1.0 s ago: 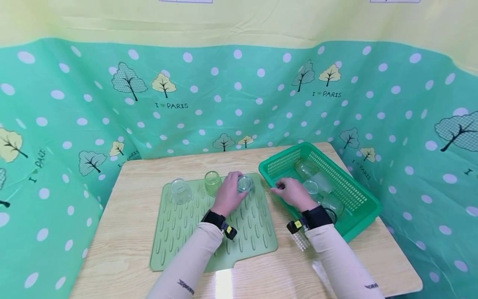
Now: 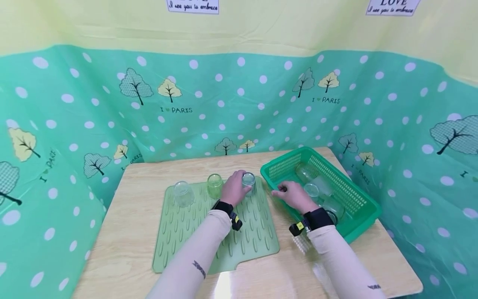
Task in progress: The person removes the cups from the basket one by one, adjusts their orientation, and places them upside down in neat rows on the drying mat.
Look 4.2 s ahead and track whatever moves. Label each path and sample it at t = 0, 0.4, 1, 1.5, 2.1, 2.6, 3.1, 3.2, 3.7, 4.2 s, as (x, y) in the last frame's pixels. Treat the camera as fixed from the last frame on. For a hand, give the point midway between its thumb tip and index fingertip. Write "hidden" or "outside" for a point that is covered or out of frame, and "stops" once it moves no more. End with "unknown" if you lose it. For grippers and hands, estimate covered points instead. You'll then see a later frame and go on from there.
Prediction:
clear glass cup: (312, 192) (309, 190) (305, 188) (301, 181) (297, 178) (296, 177) (295, 176) (296, 175) stops
left hand: (246, 180) (239, 179) (190, 186) (173, 185) (178, 187) (180, 187) (181, 187) (181, 188) (186, 197) (188, 211)
right hand: (272, 192) (298, 183) (305, 189) (301, 189) (299, 185) (297, 184) (295, 185) (296, 185) (297, 188) (302, 180)

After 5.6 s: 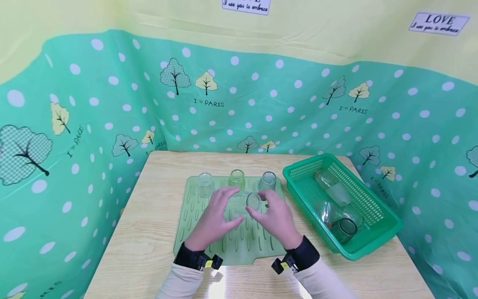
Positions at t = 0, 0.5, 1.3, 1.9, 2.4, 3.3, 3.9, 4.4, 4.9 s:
clear glass cup: (254, 202) (246, 208) (237, 212) (212, 205) (208, 207) (203, 204) stops
left hand: (239, 205) (241, 209) (236, 214) (213, 203) (208, 205) (201, 202) (200, 205) (199, 202) (202, 198)
right hand: (250, 203) (241, 210) (237, 211) (276, 222) (274, 223) (275, 222) (274, 222) (274, 213) (271, 208)

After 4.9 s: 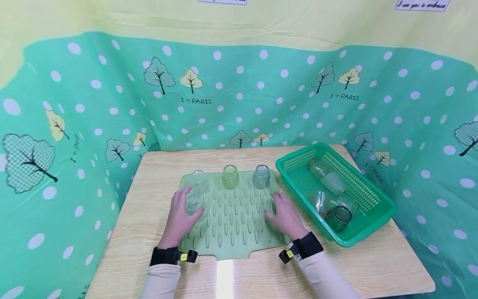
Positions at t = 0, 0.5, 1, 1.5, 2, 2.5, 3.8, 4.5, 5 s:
clear glass with reddish tint: (319, 201) (319, 201) (319, 201) (319, 201) (319, 201) (319, 201) (319, 201) (313, 190) (313, 190)
left hand: (195, 197) (217, 197) (232, 198) (239, 202) (242, 204) (247, 207) (254, 212) (264, 217) (266, 215)
right hand: (266, 203) (263, 198) (280, 188) (313, 175) (336, 174) (334, 177) (328, 180) stops

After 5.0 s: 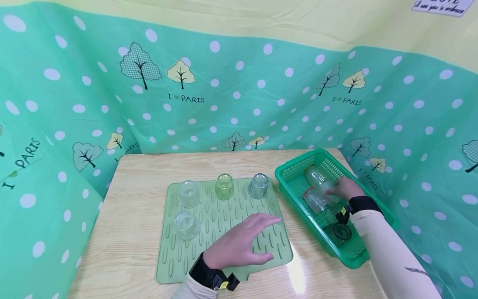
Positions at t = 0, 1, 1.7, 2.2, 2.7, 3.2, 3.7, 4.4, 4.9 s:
frosted pale green cup: (329, 192) (327, 197) (328, 194) (325, 188) (317, 188) (308, 195) (299, 201) (284, 211) (268, 221)
left hand: (275, 240) (269, 243) (254, 241) (251, 237) unknown
right hand: (330, 190) (326, 198) (330, 191) (325, 185) (318, 189) (310, 195) (299, 200) (280, 209) (270, 212)

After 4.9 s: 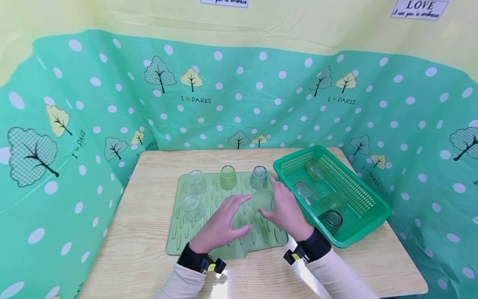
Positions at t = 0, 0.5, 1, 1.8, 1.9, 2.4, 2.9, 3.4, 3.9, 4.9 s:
frosted pale green cup: (262, 202) (253, 208) (251, 211) (248, 211) (248, 211) (237, 206) (230, 203) stops
left hand: (248, 214) (251, 211) (251, 214) (249, 213) (247, 213) (236, 205) (230, 200) (230, 201) (229, 202) (224, 200)
right hand: (263, 194) (251, 197) (245, 201) (242, 202) (243, 199) (268, 211) stops

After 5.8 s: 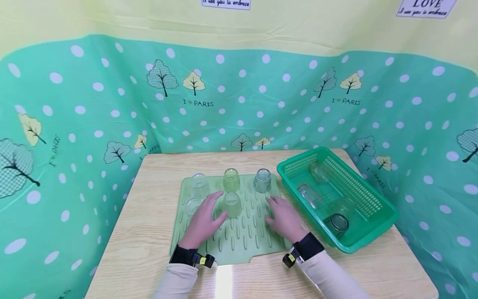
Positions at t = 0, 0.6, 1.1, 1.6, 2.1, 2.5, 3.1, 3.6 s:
left hand: (222, 204) (225, 208) (224, 209) (217, 212) stops
right hand: (264, 208) (260, 196) (309, 156) (316, 170) (320, 179) stops

